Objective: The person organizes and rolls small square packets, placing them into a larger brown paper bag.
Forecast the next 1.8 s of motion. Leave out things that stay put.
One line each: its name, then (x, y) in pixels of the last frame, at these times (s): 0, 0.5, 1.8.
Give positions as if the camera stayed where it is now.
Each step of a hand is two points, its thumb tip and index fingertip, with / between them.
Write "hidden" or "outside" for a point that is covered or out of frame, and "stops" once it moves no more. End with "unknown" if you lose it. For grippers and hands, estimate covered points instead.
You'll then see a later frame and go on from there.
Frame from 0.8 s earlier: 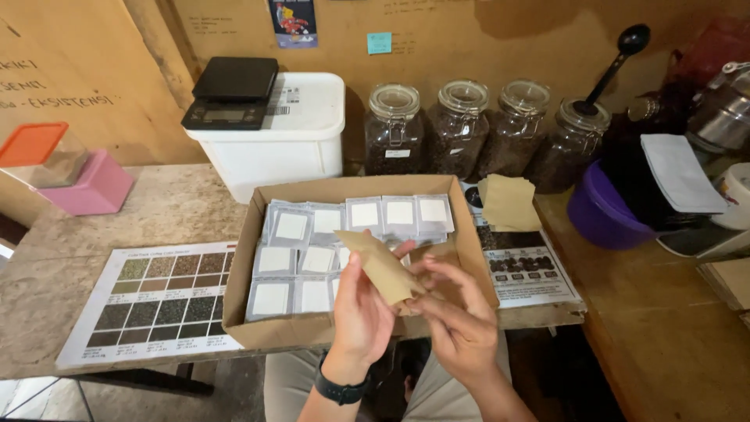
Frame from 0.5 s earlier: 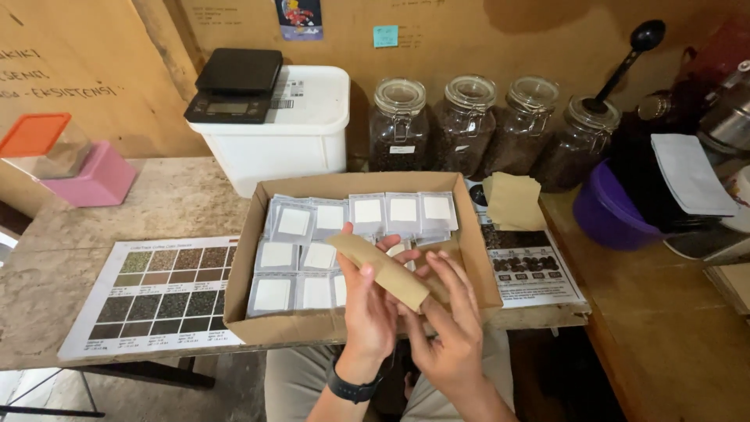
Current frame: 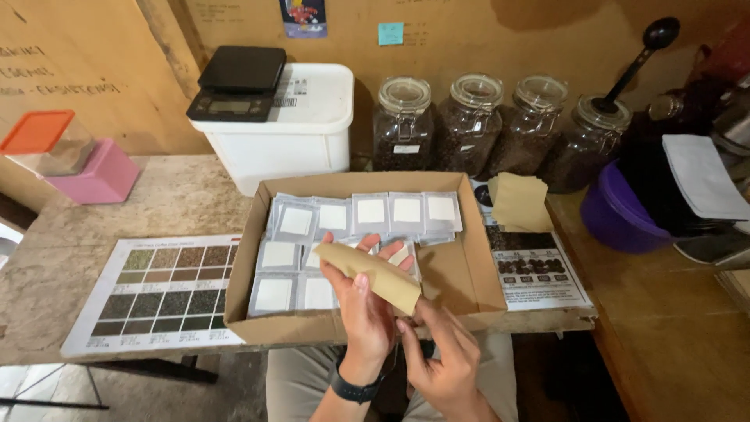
small brown paper bag: (370, 274) (391, 280) (374, 269)
left hand: (363, 271)/(335, 234) (379, 275)/(368, 222) (345, 256)/(347, 212)
right hand: (405, 321)/(416, 299) (393, 329)/(404, 290) (371, 316)/(382, 291)

